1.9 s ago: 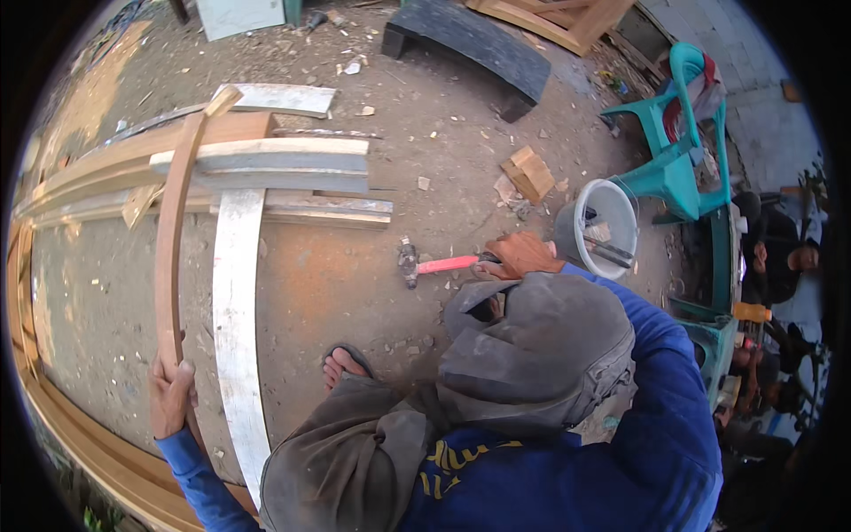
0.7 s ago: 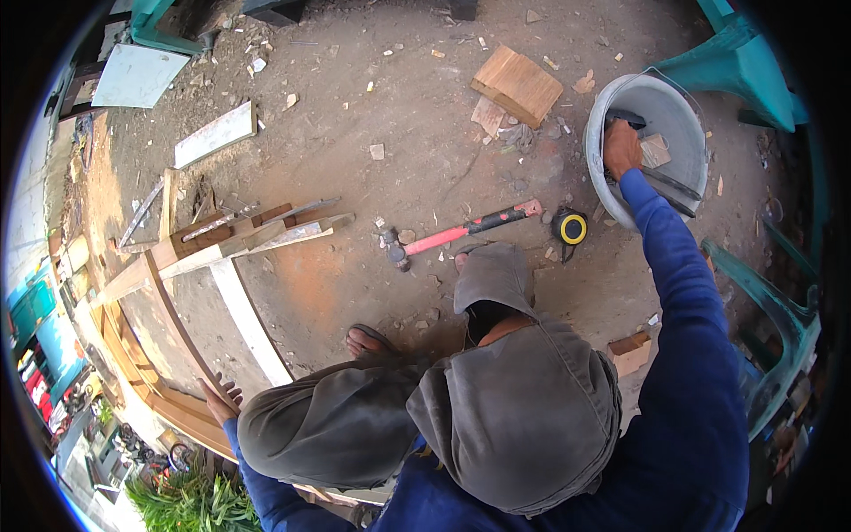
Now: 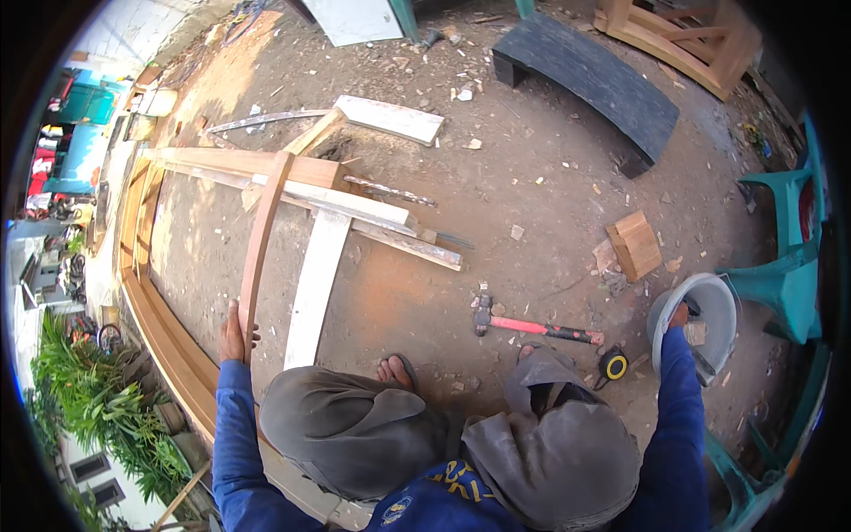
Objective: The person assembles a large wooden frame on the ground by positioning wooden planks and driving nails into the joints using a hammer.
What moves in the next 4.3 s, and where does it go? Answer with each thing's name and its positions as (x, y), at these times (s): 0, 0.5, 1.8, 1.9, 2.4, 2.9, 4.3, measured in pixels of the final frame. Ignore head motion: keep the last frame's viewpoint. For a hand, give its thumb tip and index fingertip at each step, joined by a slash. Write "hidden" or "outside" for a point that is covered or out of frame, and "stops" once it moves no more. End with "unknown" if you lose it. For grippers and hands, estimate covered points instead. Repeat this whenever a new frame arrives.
red-handled hammer: (532, 327) (532, 327) (536, 311) (539, 311) (513, 303) (379, 300) (322, 241)
left hand: (231, 298)/(252, 312) (252, 292)/(264, 303) (392, 303)/(396, 297) (386, 303)/(389, 297) (334, 250)/(337, 249) (373, 173)/(375, 173) (334, 163)/(337, 157)
right hand: (670, 298)/(669, 303) (708, 312)/(721, 294) (557, 324)/(563, 305) (564, 325)/(569, 306) (551, 319)/(561, 304) (426, 295)/(430, 269) (362, 233)/(371, 208)

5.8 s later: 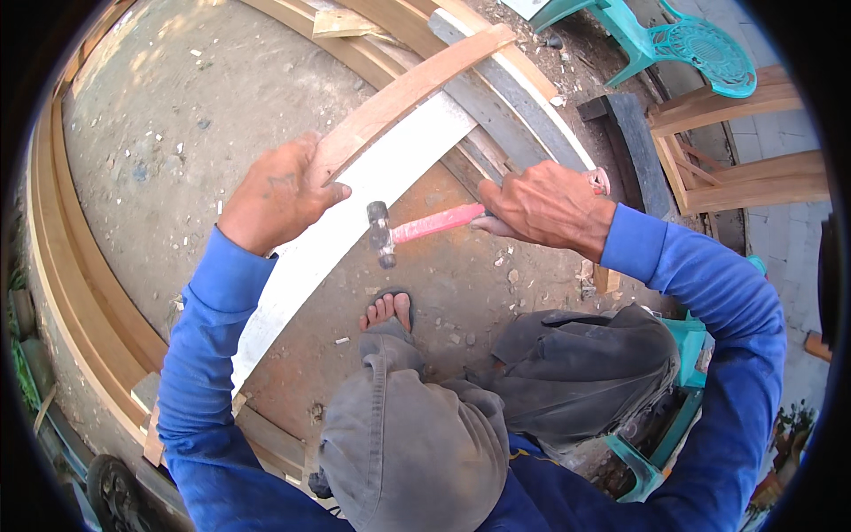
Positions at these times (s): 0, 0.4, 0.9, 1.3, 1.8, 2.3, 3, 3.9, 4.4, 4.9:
red-handled hammer: (441, 221) (431, 226) (469, 150) (493, 101) (436, 145) (468, 121) (608, 256) (611, 351) stops
yellow and black tape measure: hidden hidden hidden hidden hidden hidden hidden (588, 354) (578, 355) (634, 334)
left hand: (344, 188)/(322, 159) (343, 189)/(321, 163) (348, 187)/(325, 158) (343, 185)/(327, 154) (332, 188)/(318, 164) (340, 184)/(321, 156) (305, 182)/(297, 150) (277, 143)/(252, 128) (253, 147)/(233, 132) (241, 156)/(228, 140)
right hand: (489, 206)/(519, 185) (481, 206)/(512, 177) (500, 142)/(535, 130) (500, 154)/(538, 145) (467, 168)/(510, 161) (490, 149)/(527, 145) (652, 298)/(655, 297) (616, 372)/(622, 372) (565, 365)/(582, 345) (635, 328)/(644, 322)

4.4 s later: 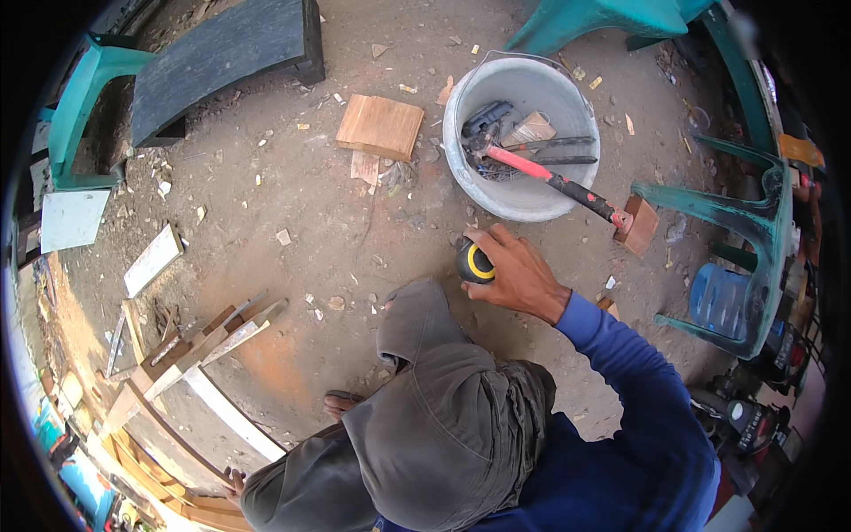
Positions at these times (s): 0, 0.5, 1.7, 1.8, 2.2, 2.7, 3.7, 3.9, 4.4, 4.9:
yellow and black tape measure: (476, 262) (489, 160) hidden hidden hidden hidden hidden (478, 141) stops
low black wooden bench: (226, 64) (226, 64) (226, 64) (226, 64) (226, 64) (228, 80) (218, 98) (292, 18) outside outside
left hand: (233, 469)/(228, 466) (238, 470)/(232, 466) (247, 458)/(242, 457) (251, 460)/(245, 459) (251, 477)/(245, 474) (251, 468)/(245, 465) (244, 469)/(238, 465) (245, 471)/(239, 469) (249, 473)/(243, 470) (254, 485)/(248, 481)
right hand: (476, 288)/(475, 231) (476, 156)/(484, 110) unknown

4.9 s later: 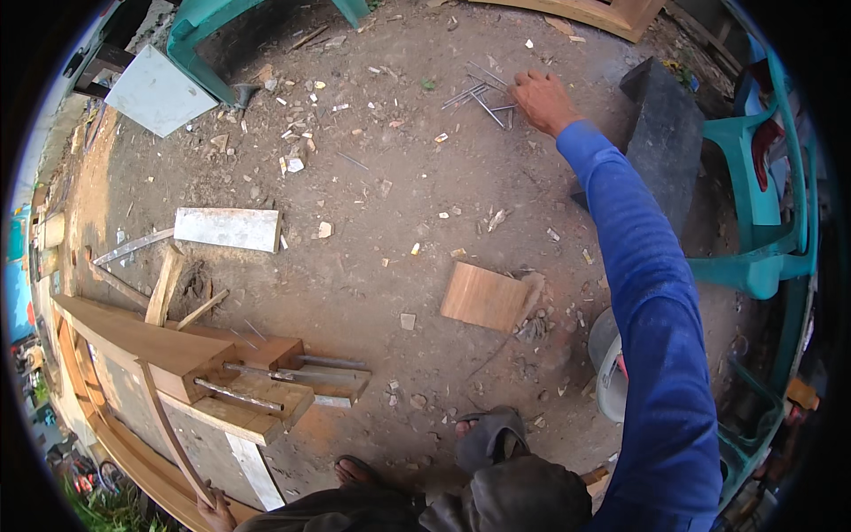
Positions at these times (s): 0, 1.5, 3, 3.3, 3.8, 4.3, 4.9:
bunch of metal nails: (481, 96) (466, 98) (385, 466) (383, 448) (405, 458) (384, 428) (404, 439)
left hand: (212, 488)/(205, 480) (214, 492)/(206, 481) (362, 408)/(391, 386) (356, 416)/(384, 417) (378, 424)/(402, 444) (368, 398)/(391, 419) (392, 415)/(409, 439)
right hand: (520, 99)/(516, 93) (482, 102)/(485, 95) (398, 458)/(386, 426) (391, 469)/(385, 448) (488, 130)/(499, 126) (454, 361)/(459, 355) (490, 83)/(495, 84)

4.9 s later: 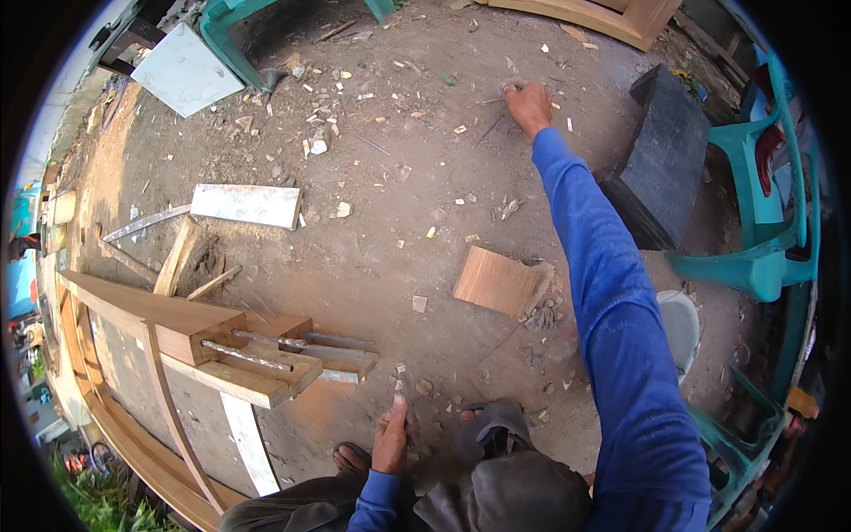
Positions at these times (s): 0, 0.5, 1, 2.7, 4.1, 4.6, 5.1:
bunch of metal nails: (406, 423) (393, 414) (396, 413) (424, 414) (432, 412) (447, 409) (414, 398)
left hand: (394, 398)/(410, 425) (406, 403)/(414, 423) (415, 402)/(404, 387) (438, 418)/(443, 418) (443, 412)/(453, 411) (453, 410)/(466, 411) (436, 395)/(439, 398)
right hand: (504, 84)/(508, 86) (498, 80)/(501, 80) (412, 393)/(405, 375) (520, 133)/(518, 136) (393, 144)/(405, 140) (670, 370)/(677, 363) (448, 406)/(448, 396)

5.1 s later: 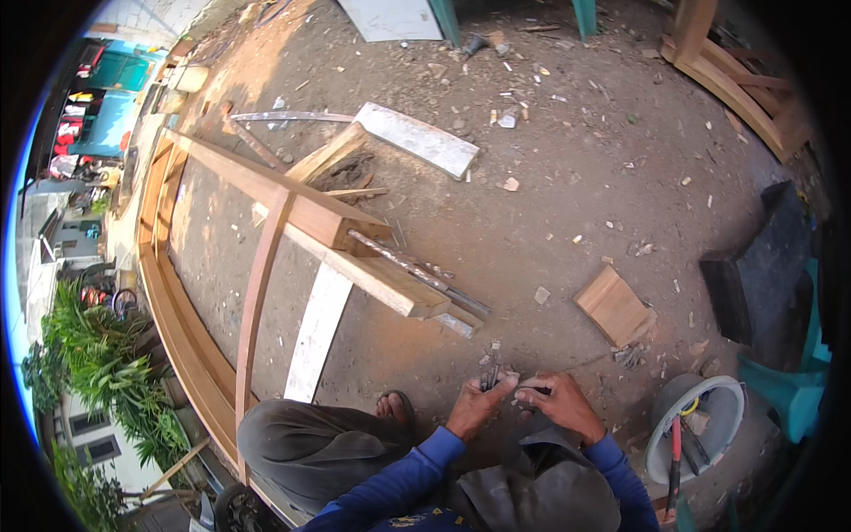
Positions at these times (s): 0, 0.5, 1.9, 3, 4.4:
red-handled hammer: (675, 455) (675, 455) (675, 455) (676, 447) (626, 339)
bunch of metal nails: (489, 375) (461, 373) (461, 376) (540, 299) (561, 292)
left hand: (512, 380)/(511, 385) (475, 366)/(479, 376) (481, 384)/(479, 373) (560, 316)/(549, 310) (582, 315)/(561, 302)
right hand: (520, 394)/(521, 386) (630, 154)/(626, 145) (604, 462)/(604, 465) (642, 486)/(634, 479) (621, 382)/(625, 386)

